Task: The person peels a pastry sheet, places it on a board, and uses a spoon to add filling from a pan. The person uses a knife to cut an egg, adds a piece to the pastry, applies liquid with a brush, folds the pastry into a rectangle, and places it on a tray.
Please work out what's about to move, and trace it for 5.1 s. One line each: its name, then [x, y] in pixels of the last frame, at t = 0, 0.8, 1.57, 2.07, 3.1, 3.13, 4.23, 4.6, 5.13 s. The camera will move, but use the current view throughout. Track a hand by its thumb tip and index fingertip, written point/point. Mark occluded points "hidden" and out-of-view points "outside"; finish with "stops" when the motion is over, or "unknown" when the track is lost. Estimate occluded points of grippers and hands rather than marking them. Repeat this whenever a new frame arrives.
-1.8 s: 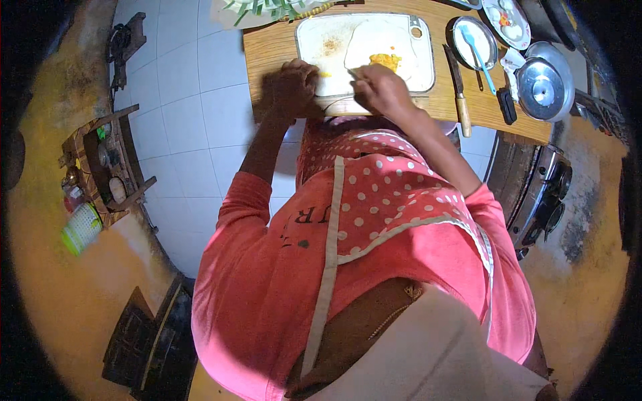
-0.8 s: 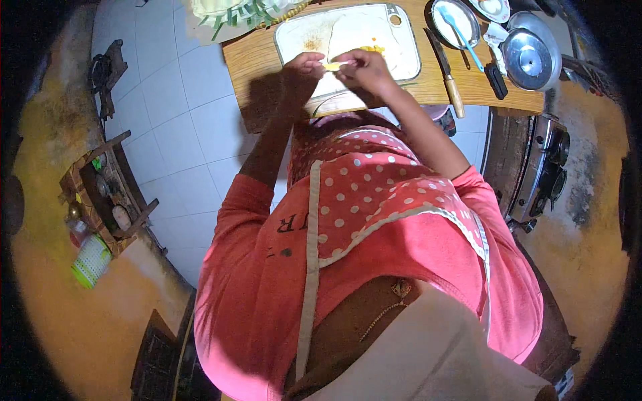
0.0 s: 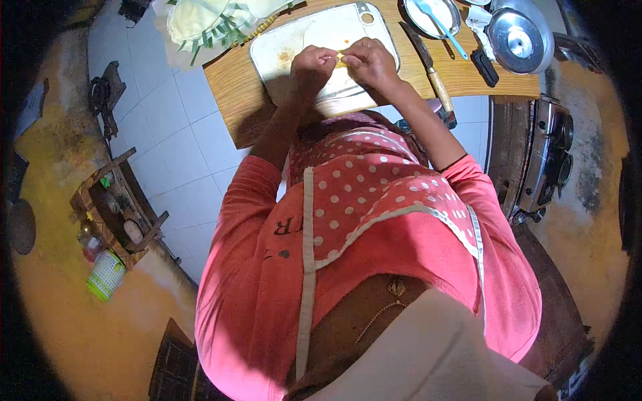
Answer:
pastry sheet with yellow filling: [333, 38] [333, 38] [333, 38] [333, 38] [332, 52] [332, 52] [334, 46] stops
left hand: [336, 58]/[334, 55] [340, 74]/[335, 50] [329, 72]/[326, 58] [332, 92]/[329, 81] [338, 98]/[339, 89] [338, 98]/[339, 89] [332, 82]/[315, 57] [332, 80]/[328, 53] [337, 95]/[336, 82]
right hand: [348, 58]/[346, 54] [353, 67]/[346, 46] [359, 67]/[359, 46] [357, 84]/[355, 77] [342, 66]/[338, 45] [342, 66]/[338, 45] [346, 72]/[350, 46] [341, 78]/[335, 53] [356, 85]/[353, 77]

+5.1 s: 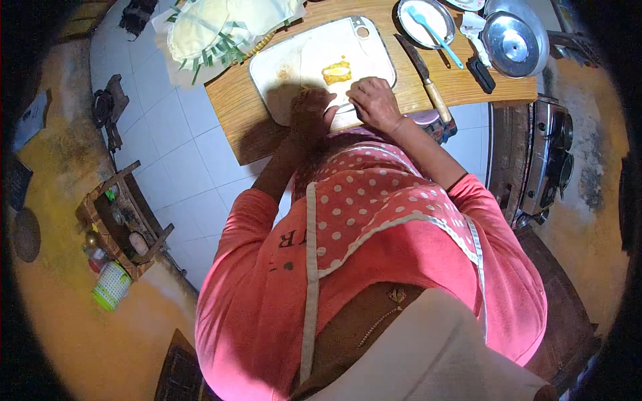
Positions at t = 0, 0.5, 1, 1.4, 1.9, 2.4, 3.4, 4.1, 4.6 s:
pastry sheet with yellow filling: [334, 65] [333, 64] [332, 65] [333, 65] [332, 67] [327, 64] [347, 64] [346, 62] [343, 60]
left hand: [336, 110]/[334, 97] [335, 95]/[328, 90] [323, 75]/[323, 68] [323, 77]/[319, 75] [312, 69]/[308, 67] [307, 69]/[305, 63] [344, 78]/[339, 79] [337, 79]/[340, 75] [342, 86]/[345, 79]
right hand: [354, 100]/[350, 92] [352, 88]/[351, 84] [344, 63]/[344, 61] [343, 60]/[343, 60] [353, 63]/[345, 56] [331, 97]/[327, 73] [374, 69]/[376, 65] [370, 65]/[374, 63] [374, 66]/[371, 53]

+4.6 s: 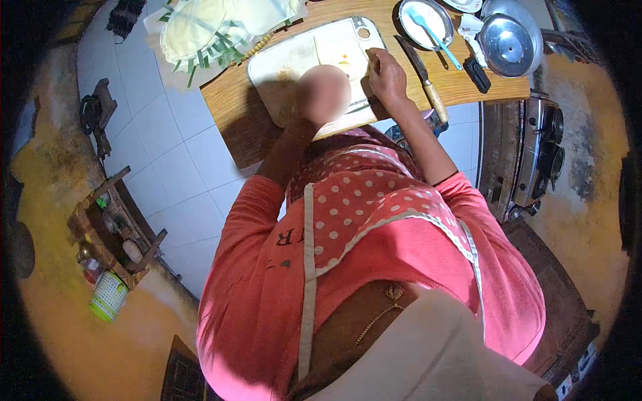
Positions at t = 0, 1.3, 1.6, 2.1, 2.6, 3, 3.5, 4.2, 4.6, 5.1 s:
pastry sheet with yellow filling: [344, 60] [336, 56] [334, 56] [337, 64] [332, 54] [331, 54] [329, 53] [325, 49] stops
light blue pastry brush: [435, 38] [435, 38] [435, 38] [435, 38] [435, 38] [435, 38] [435, 38] [432, 31] [438, 28] [342, 30]
left hand: [342, 86]/[346, 79] [332, 85]/[337, 75] [338, 87]/[342, 73] [336, 84]/[341, 66] [326, 52]/[324, 42] [321, 45]/[315, 47] [306, 42]/[300, 46] [335, 73]/[341, 55] [342, 84]/[346, 59] [342, 85]/[346, 61]
right hand: [374, 66]/[371, 53] [348, 76]/[344, 62] [359, 81]/[350, 64] [354, 79]/[344, 66] [347, 48]/[341, 43] [345, 41]/[343, 38] [341, 36]/[348, 36] [431, 42]/[428, 25] [443, 46]/[439, 31] [358, 39]/[356, 33]

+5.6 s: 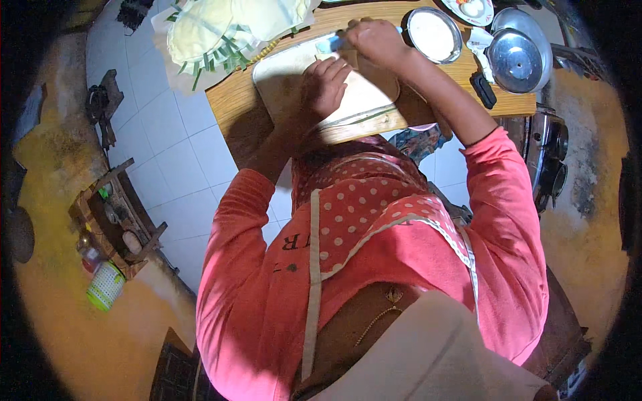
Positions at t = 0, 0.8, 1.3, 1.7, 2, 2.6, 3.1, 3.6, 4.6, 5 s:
pastry sheet with yellow filling: [330, 55] [329, 54] [337, 48] [339, 41] [336, 41] [370, 24] [379, 38] [380, 36] [397, 32] [392, 27]
light blue pastry brush: [342, 39] [344, 34] [430, 34] [431, 42] [431, 47] [443, 59] stops
left hand: [344, 85]/[350, 68] [340, 84]/[350, 66] [334, 53]/[340, 43] [335, 36]/[339, 28] [333, 50]/[340, 30] [362, 27]/[370, 15] [367, 37]/[374, 28] [362, 30]/[368, 26] [387, 34]/[378, 24] [371, 31]/[365, 25]
right hand: [359, 44]/[357, 40] [360, 44]/[358, 39] [440, 49]/[435, 38] [438, 57]/[436, 45] [443, 62]/[439, 48] [400, 15]/[394, 6] [391, 29]/[389, 15] [395, 34]/[400, 9] [402, 41]/[399, 18] [394, 30]/[390, 6]

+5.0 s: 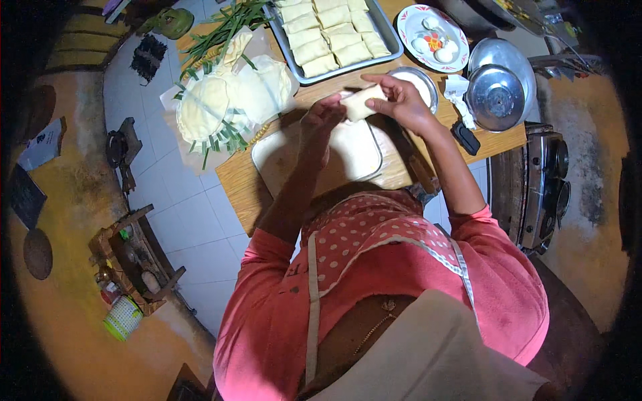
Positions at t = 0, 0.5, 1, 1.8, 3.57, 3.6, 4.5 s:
pastry sheet with yellow filling: [363, 102] [386, 19] outside outside hidden hidden hidden
plain thin pastry sheet: [264, 90] [264, 90] [264, 90] [264, 90] [265, 94] [264, 95] [272, 146]
left hand: [344, 110]/[342, 101] [320, 168]/[314, 146] [317, 185]/[316, 158] [330, 175]/[324, 154] [262, 86]/[262, 81] [264, 88]/[264, 83] [263, 117]/[272, 117]
right hand: [366, 104]/[361, 78] [388, 17]/[392, 7] outside outside [275, 81]/[271, 74] [275, 82]/[270, 74] [282, 148]/[269, 119]

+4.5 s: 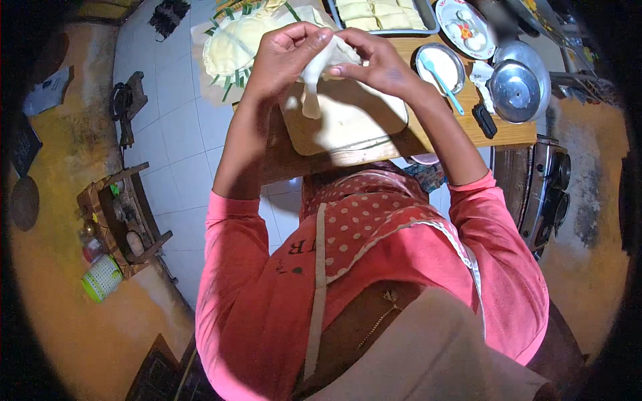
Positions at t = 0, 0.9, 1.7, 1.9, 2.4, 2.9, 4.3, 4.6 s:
plain thin pastry sheet: [323, 65] [372, 84] [349, 105] stops
left hand: [325, 33]/[330, 39] [352, 66]/[353, 67] [326, 84]/[327, 96] [325, 78]/[325, 84] [331, 137]/[328, 112] [329, 135]/[328, 117] [330, 86]/[327, 79] [338, 81]/[332, 73]
right hand: [331, 72]/[323, 43] [399, 66]/[387, 67] [352, 73]/[349, 76] [351, 64]/[349, 66] [384, 119]/[372, 108] [388, 109]/[382, 101] [358, 69]/[358, 73] [357, 73]/[351, 70]

